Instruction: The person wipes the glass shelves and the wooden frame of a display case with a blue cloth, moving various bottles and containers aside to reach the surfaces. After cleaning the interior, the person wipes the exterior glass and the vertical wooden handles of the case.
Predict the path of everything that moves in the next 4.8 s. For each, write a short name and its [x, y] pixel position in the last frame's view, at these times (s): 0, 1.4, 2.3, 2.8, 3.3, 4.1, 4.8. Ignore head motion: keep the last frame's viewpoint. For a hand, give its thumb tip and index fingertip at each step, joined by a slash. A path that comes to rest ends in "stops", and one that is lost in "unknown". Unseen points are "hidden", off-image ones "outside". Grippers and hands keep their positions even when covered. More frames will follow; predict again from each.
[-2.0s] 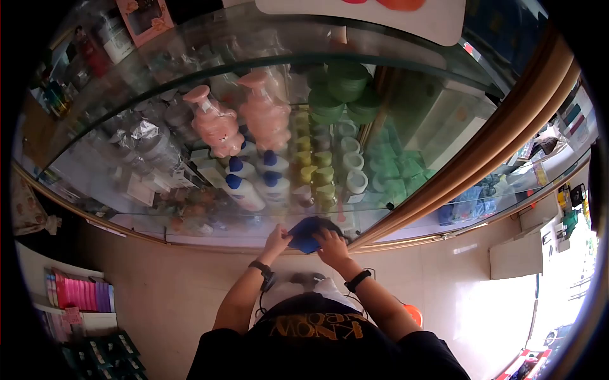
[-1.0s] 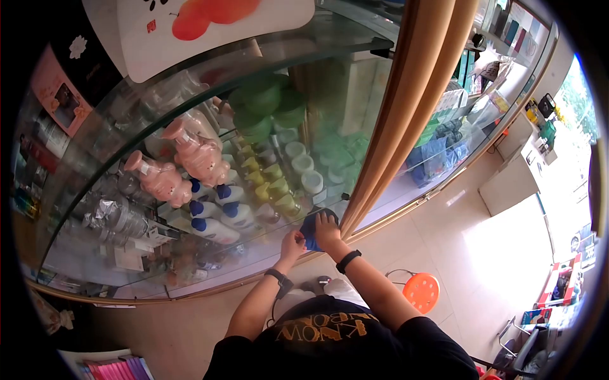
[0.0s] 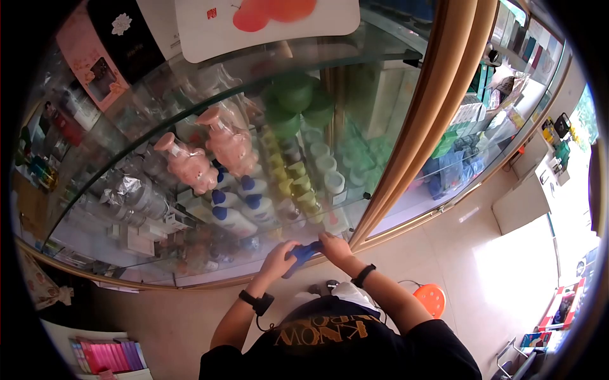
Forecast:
blue cloth: [302, 255] [269, 209] [299, 197] [211, 233] [171, 244] [131, 257] [189, 250]
left hand: [294, 256]/[298, 245] [223, 215]/[215, 204] [285, 209]/[277, 190] [188, 241]/[181, 226] [155, 248]/[150, 236] [120, 245]/[116, 236] [179, 258]/[179, 240]
right hand: [315, 246]/[321, 237] [310, 183]/[308, 162] [315, 196]/[315, 168] [229, 229]/[222, 202] [185, 240]/[181, 215] [137, 267]/[132, 250] [204, 248]/[200, 224]

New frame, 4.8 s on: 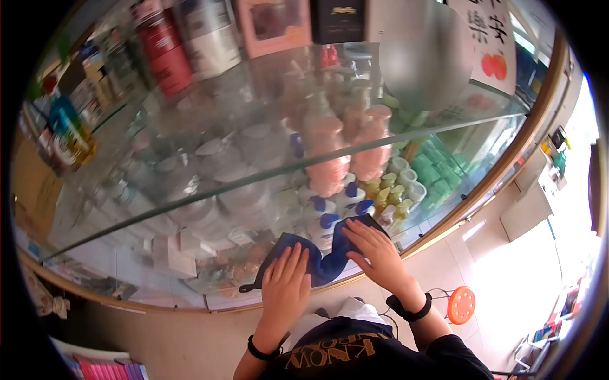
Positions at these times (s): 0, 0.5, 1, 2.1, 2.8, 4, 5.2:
blue cloth: [325, 260] [414, 213] [430, 204] [372, 212] [429, 217] [388, 217] [153, 271]
right hand: [349, 254]/[346, 228] [449, 199]/[455, 190] [455, 202]/[440, 188] [386, 195]/[371, 185] [458, 215]/[453, 214] [408, 217]/[408, 191] [170, 283]/[168, 254]

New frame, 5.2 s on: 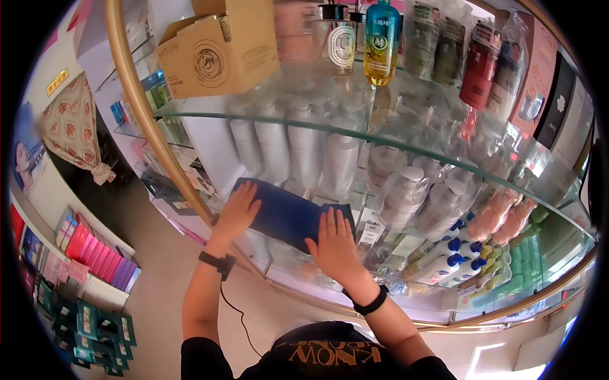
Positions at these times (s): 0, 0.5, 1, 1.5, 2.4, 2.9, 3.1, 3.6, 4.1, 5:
blue cloth: [288, 217] [317, 238] [336, 248] [453, 287] [405, 260] [321, 226] [292, 216] [254, 222] [279, 215] [411, 262]
left hand: [258, 200]/[253, 184] [281, 242]/[283, 218] [301, 235]/[303, 211] [437, 293]/[449, 274] [387, 286]/[394, 269] [313, 262]/[315, 249] [286, 253]/[285, 237] [247, 235]/[243, 216] [248, 233]/[244, 217] [374, 279]/[381, 262]
right hand: [307, 239]/[325, 212] [332, 253]/[350, 225] [356, 270]/[370, 241] [474, 299]/[481, 284] [424, 245]/[415, 237] [310, 218]/[307, 204] [288, 205]/[283, 195] [271, 207]/[252, 202] [282, 212]/[281, 197] [432, 259]/[425, 244]

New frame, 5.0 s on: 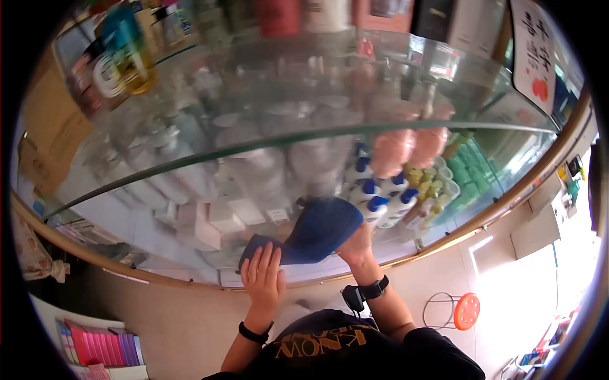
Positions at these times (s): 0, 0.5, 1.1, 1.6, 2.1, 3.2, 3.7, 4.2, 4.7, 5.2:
blue cloth: [314, 233] [422, 212] [409, 211] [441, 217] [454, 208] [517, 194] [489, 218] [536, 191] [509, 204] [487, 215]
left hand: [279, 267]/[277, 248] [397, 244]/[398, 224] [409, 237]/[410, 217] [421, 216]/[417, 196] [430, 211]/[425, 191] [508, 189]/[510, 180] [478, 218]/[478, 214] [527, 189]/[531, 182] [497, 205]/[501, 198] [474, 220]/[475, 210]
right hand: [339, 219]/[325, 205] [448, 196]/[439, 186] [416, 196]/[409, 192] [477, 218]/[463, 214] [471, 202]/[476, 187] [520, 188]/[524, 174] [494, 213]/[501, 203] [541, 179]/[542, 173] [514, 198]/[520, 190] [493, 217]/[500, 205]

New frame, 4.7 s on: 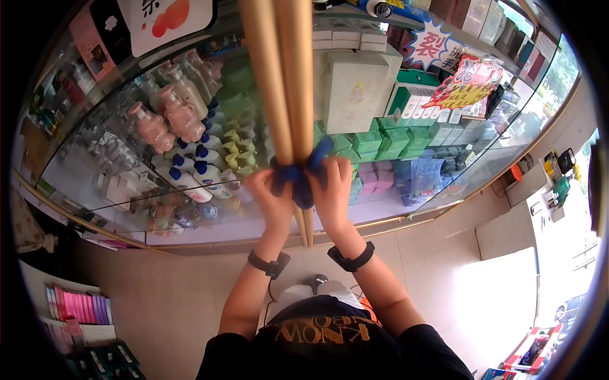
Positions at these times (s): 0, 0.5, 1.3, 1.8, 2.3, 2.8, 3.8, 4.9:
blue cloth: [301, 179] [302, 194] [302, 219] [298, 196] [301, 205] [301, 222] [301, 196] [301, 222]
left hand: [287, 179]/[271, 168] [287, 199]/[280, 186] [291, 215]/[289, 204] [287, 191]/[279, 185] [291, 205]/[284, 201] [291, 220]/[287, 215] [285, 191]/[278, 184] [286, 219]/[286, 215]
right hand: [311, 171]/[321, 158] [307, 197]/[320, 181] [309, 215]/[314, 207] [308, 197]/[315, 176] [306, 207]/[317, 200] [309, 220]/[315, 211] [311, 195]/[320, 179] [309, 222]/[315, 219]

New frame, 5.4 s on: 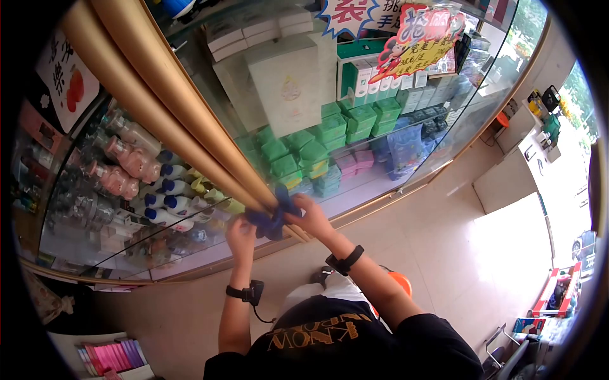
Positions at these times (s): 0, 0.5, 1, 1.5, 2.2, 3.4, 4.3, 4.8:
blue cloth: [272, 218] [265, 212] [277, 224] [280, 227] [263, 208] [268, 207] [329, 173] [276, 200]
left hand: [253, 217]/[246, 214] [245, 212]/[239, 208] [261, 224]/[257, 221] [266, 226]/[260, 223] [249, 211]/[238, 205] [245, 222]/[237, 226] [307, 195]/[300, 189] [254, 223]/[248, 225]
right hand: [283, 214]/[286, 202] [277, 210]/[283, 194] [286, 219]/[294, 212] [290, 226]/[298, 220] [275, 207]/[279, 189] [290, 187]/[303, 168] [355, 154]/[360, 136] [300, 181]/[302, 161]

